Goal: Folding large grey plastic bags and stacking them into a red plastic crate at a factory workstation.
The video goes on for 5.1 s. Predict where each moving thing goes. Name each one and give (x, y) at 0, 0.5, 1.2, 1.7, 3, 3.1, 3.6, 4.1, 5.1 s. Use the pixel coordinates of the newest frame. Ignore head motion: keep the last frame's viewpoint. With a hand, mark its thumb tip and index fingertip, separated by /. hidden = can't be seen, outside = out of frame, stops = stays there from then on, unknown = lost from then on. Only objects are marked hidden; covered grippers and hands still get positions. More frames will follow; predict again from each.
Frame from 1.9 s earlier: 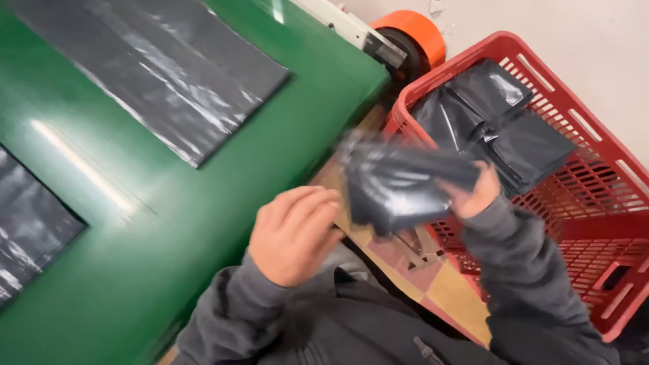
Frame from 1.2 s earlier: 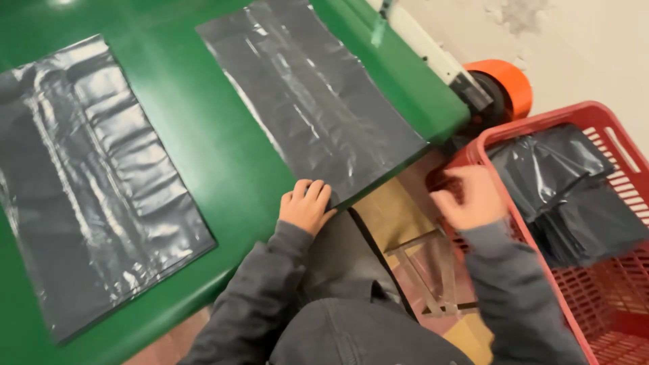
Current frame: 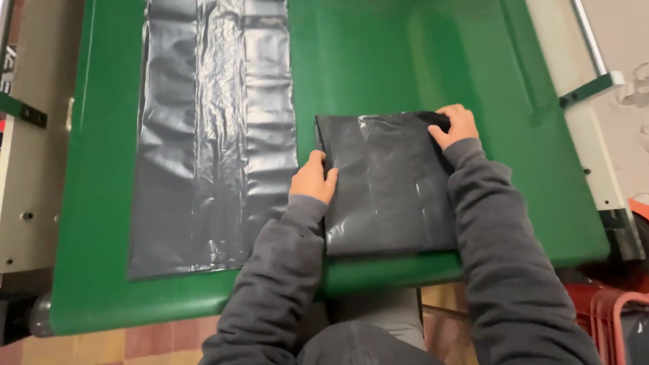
grey plastic bag: (385, 182) (384, 185) (379, 242) (397, 272) (417, 227) (410, 241) (446, 231) stops
grey plastic bag: (215, 127) (215, 127) (215, 127) (215, 127) (215, 127) (215, 127) (224, 129) (249, 160) (311, 161)
left hand: (337, 170)/(322, 158) (337, 174)/(329, 163) (295, 179)/(312, 176) (336, 273)/(340, 250) (346, 234)/(327, 200) (303, 258)/(277, 217) (276, 250)/(253, 218) (201, 307)/(201, 288) (236, 106)/(220, 99)
right hand: (430, 126)/(438, 113) (412, 138)/(430, 116) (428, 244)/(422, 237) (416, 271)/(412, 249) (378, 224)/(382, 197) (377, 237)/(382, 210) (279, 243)/(265, 203) (309, 281)/(299, 276) (335, 109)/(343, 87)

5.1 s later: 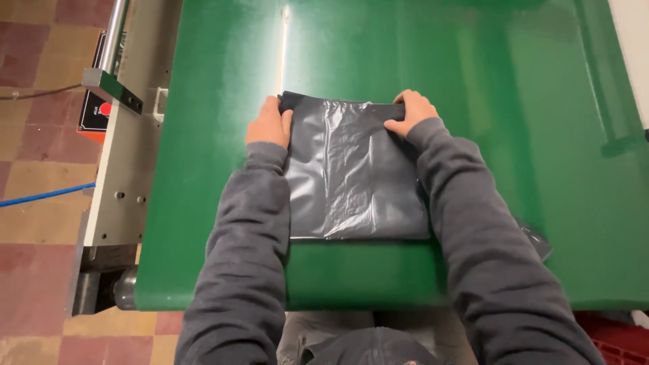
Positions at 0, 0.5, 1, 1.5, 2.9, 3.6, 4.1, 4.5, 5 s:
grey plastic bag: (535, 243) (535, 243) (535, 243) (535, 243) (563, 326) outside outside hidden hidden
grey plastic bag: (353, 168) (344, 184) (342, 202) (372, 213) (481, 273) outside outside outside outside
grey plastic bag: hidden hidden hidden hidden hidden (587, 191) (587, 191) (587, 191) (533, 246)
left hand: (292, 112)/(277, 104) (252, 134)/(294, 146) (292, 240)/(288, 233) (343, 198)/(329, 204) (472, 251)/(454, 229) outside (517, 313)/(536, 289) (490, 303)/(507, 277) (457, 327)/(459, 319)
right hand: (386, 120)/(396, 98) (403, 199)/(399, 192) (331, 256)/(321, 230) (397, 225)/(388, 216) (518, 263)/(535, 248) outside outside (602, 363)/(641, 338) (617, 359)/(603, 339)

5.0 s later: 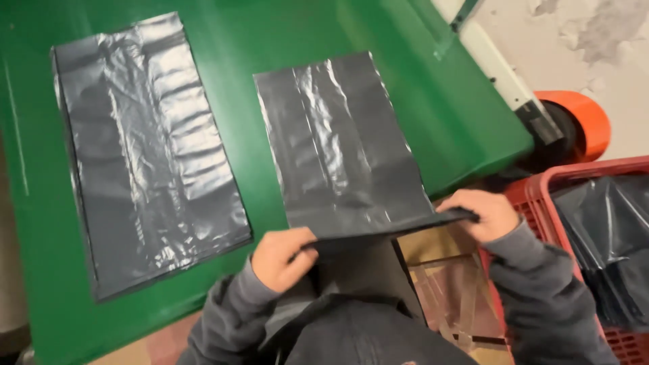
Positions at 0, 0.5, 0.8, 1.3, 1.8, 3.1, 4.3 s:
grey plastic bag: (343, 152) (332, 141) (327, 137) (318, 144) (325, 157) (353, 160) (358, 161)
grey plastic bag: (150, 154) (150, 154) (150, 154) (150, 154) (150, 154) (150, 154) (157, 131)
left hand: (311, 249)/(312, 242) (278, 140)/(268, 141) (277, 139)/(261, 129) (316, 169)/(309, 146) (279, 194)/(277, 165) (329, 157)/(316, 154) (217, 225)/(204, 205)
right hand: (461, 217)/(443, 206) (358, 80)/(363, 74) (355, 76)/(359, 67) (344, 92)/(343, 82) (380, 166)/(373, 161) (372, 159)/(379, 151) (227, 222)/(200, 195)

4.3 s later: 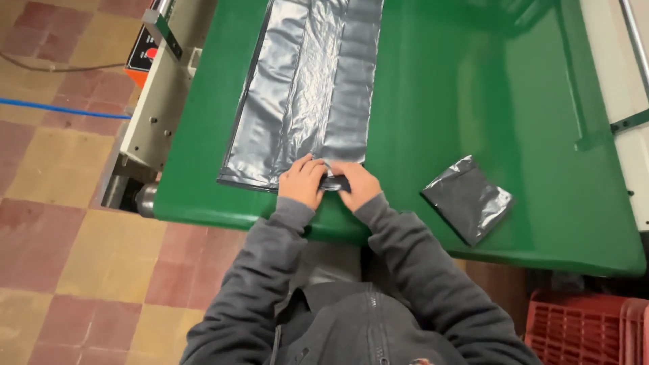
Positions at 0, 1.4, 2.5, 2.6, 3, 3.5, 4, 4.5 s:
grey plastic bag: (467, 200) (467, 200) (467, 200) (467, 200) (467, 200) (467, 200) (473, 215) (593, 304)
grey plastic bag: (309, 89) (370, 150) (368, 173) (368, 182) (388, 187) (414, 205) (472, 210) (574, 297)
left hand: (322, 190)/(324, 168) (358, 138)/(346, 113) (301, 205)/(306, 195) (316, 227)/(312, 225) (356, 148)/(357, 177) (398, 184)/(390, 172) (461, 194)/(443, 168) (557, 279)/(589, 262)
right hand: (338, 193)/(334, 159) (410, 104)/(415, 93) (382, 216)/(380, 191) (350, 234)/(347, 203) (392, 226)/(389, 223) (416, 241)/(430, 221) (485, 215)/(515, 208) (623, 337)/(638, 310)

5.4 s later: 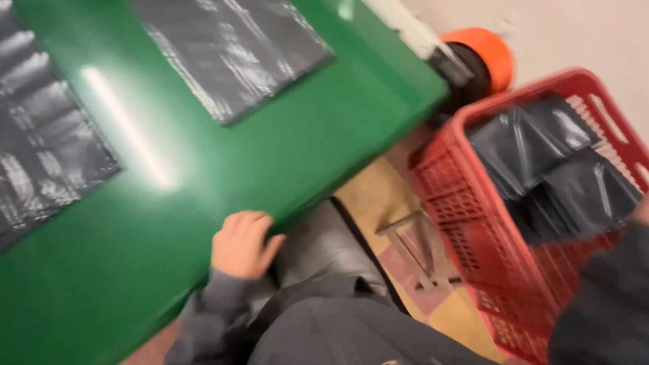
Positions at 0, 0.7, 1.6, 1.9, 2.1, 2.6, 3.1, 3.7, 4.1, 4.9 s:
grey plastic bag: (231, 46) (246, 111) (198, 209) (232, 172) (231, 167) (239, 153) (220, 178) (217, 188) (205, 199) (239, 167)
left hand: (280, 237)/(268, 218) (299, 236)/(276, 194) (169, 262)/(168, 255) (166, 166)/(166, 170) (174, 166)/(162, 173) (175, 155)/(160, 150) (151, 195)/(189, 183) (262, 193)/(238, 159) (226, 236)/(183, 199) (231, 170)/(228, 175)

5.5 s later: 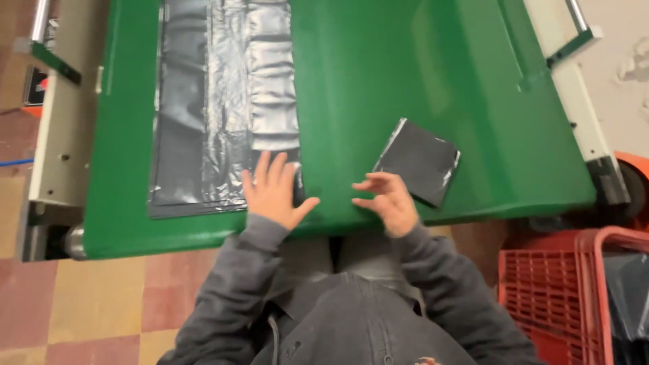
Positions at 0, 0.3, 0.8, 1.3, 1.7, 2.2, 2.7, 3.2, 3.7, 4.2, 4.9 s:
grey plastic bag: (419, 162) (419, 162) (419, 162) (419, 162) (419, 162) (419, 162) (419, 162) (419, 162) (419, 162) (419, 162) (596, 287)
grey plastic bag: (225, 101) (218, 94) (230, 105) (280, 131) (293, 117) (288, 123) (281, 135) (297, 147) (322, 149) (440, 166) (505, 263)
left hand: (317, 200)/(291, 166) (281, 208)/(258, 174) (241, 230)/(236, 210) (203, 113)/(189, 119) (217, 69)/(207, 65) (236, 90)/(253, 98) (215, 125)/(211, 116) (274, 202)/(269, 197) (299, 136)/(277, 128) (405, 148)/(391, 142) (430, 234)/(439, 231)
right hand: (380, 195)/(373, 175) (303, 165)/(289, 144) (304, 203)/(298, 193) (363, 110)/(364, 97) (325, 62)/(330, 39) (313, 72)/(318, 60) (342, 144)/(336, 137) (290, 203)/(277, 186) (343, 164)/(335, 152) (483, 211)/(479, 212) (490, 301)/(520, 293)

